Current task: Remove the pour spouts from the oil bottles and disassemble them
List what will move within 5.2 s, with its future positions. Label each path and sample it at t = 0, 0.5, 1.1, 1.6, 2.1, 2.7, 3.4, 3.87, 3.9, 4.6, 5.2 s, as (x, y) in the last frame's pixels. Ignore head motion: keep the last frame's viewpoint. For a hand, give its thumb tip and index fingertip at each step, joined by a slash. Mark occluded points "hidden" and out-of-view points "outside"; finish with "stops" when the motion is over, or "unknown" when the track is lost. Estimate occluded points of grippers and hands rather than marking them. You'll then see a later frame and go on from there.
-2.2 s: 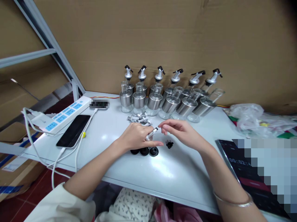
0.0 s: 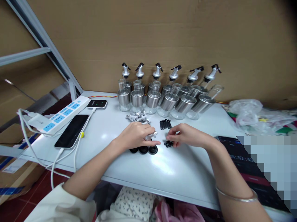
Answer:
silver pour spout body: (150, 136) (150, 136) (150, 136) (150, 136) (150, 136) (150, 136) (151, 133) (160, 134) (161, 134) (155, 123) (151, 117)
black ribbed spout stopper: hidden hidden hidden hidden hidden hidden (148, 140) (161, 141) (162, 142) (161, 123) (157, 118)
left hand: (160, 143)/(148, 136) (160, 143)/(148, 136) (160, 143)/(148, 136) (160, 142)/(148, 136) (161, 143)/(148, 136) (160, 142)/(148, 136) (163, 148)/(153, 127) (152, 128)/(160, 127) (152, 128)/(161, 127) (152, 123)/(150, 122) (148, 117)/(144, 117)
right hand: (164, 139)/(170, 143) (163, 142)/(170, 144) (165, 138)/(175, 144) (175, 148)/(168, 142) (173, 148)/(169, 143) (171, 147)/(168, 139) (155, 131)/(157, 133) (159, 122)/(160, 130) (158, 122)/(160, 131) (161, 118)/(163, 128) (157, 116)/(154, 119)

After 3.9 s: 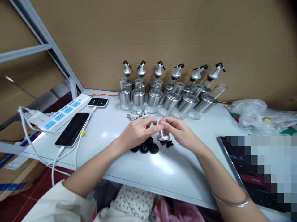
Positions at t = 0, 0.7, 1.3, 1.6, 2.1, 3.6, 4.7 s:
silver pour spout body: (162, 134) (156, 122) (152, 116) (154, 118) (155, 122) (153, 121) (152, 122)
black ribbed spout stopper: (163, 142) (162, 123) (158, 117) (160, 120) (163, 123) (159, 123) (158, 125)
left hand: (153, 127)/(162, 127) (154, 122)/(151, 121) (149, 116)/(146, 116) (154, 121)/(153, 118) (155, 123)/(150, 128) (150, 118)/(145, 126) (151, 115)/(142, 129)
right hand: (160, 122)/(161, 131) (163, 117)/(164, 128) (159, 115)/(156, 118) (159, 121)/(158, 119) (158, 126)/(161, 124) (160, 123)/(162, 122) (155, 127)/(161, 126)

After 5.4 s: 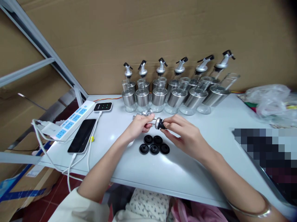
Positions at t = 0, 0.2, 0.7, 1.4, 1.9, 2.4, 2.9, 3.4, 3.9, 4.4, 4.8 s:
silver pour spout body: (155, 123) (155, 123) (159, 118) (164, 125) (162, 122) (144, 111) (151, 122) (148, 123) (146, 130) (146, 124) (149, 123)
black ribbed spout stopper: (161, 125) (161, 124) (167, 118) (171, 125) (169, 123) (177, 112) (165, 124) (155, 125) (154, 123) (153, 124) (157, 130)
left hand: (158, 113)/(146, 125) (155, 115)/(147, 125) (158, 114)/(153, 126) (166, 128)/(157, 126) (160, 119)/(155, 127) (143, 107)/(142, 114) (148, 120)/(150, 123) (147, 124)/(148, 130) (150, 134)/(151, 130) (145, 127)/(149, 122) (146, 126)/(150, 123)
right hand: (165, 130)/(164, 134) (168, 130)/(165, 134) (171, 122)/(169, 116) (169, 116)/(171, 131) (170, 117)/(172, 131) (177, 116)/(185, 115) (167, 125)/(164, 123) (161, 132)/(157, 131) (162, 133)/(152, 129) (162, 133)/(151, 128) (162, 134)/(156, 133)

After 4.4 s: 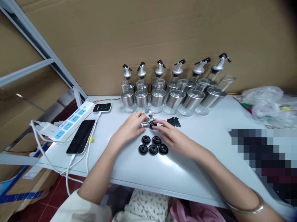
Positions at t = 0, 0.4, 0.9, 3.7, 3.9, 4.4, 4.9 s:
black ribbed spout stopper: (152, 125) (155, 130) (164, 136) (164, 142) (164, 142) (164, 142) hidden
glass oil bottle with steel sleeve: (204, 85) (204, 85) (204, 85) hidden (181, 91) (155, 117) (153, 136)
silver pour spout with black lever: (221, 62) (221, 62) (221, 62) hidden (203, 29) (165, 81) (169, 87)
left hand: (144, 128)/(148, 123) (145, 126)/(149, 123) (145, 127)/(149, 124) (164, 127)/(150, 106) (169, 133)/(150, 104) (161, 132)/(150, 109) (138, 143)/(166, 138)
right hand: (161, 134)/(150, 129) (161, 135)/(155, 134) (165, 137)/(162, 137) unknown

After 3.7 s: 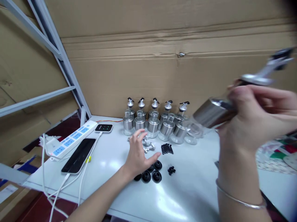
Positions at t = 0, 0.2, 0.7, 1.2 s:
glass oil bottle with steel sleeve: hidden (164, 128) (151, 142) (148, 157)
silver pour spout with black lever: hidden (175, 97) (158, 117) (160, 122)
left hand: (157, 151)/(147, 133) (161, 157)/(147, 131) (156, 156)/(147, 134) (135, 163)/(159, 162)

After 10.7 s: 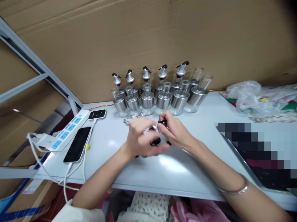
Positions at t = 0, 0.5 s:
right hand: (157, 124)/(162, 123) (154, 128)/(161, 133)

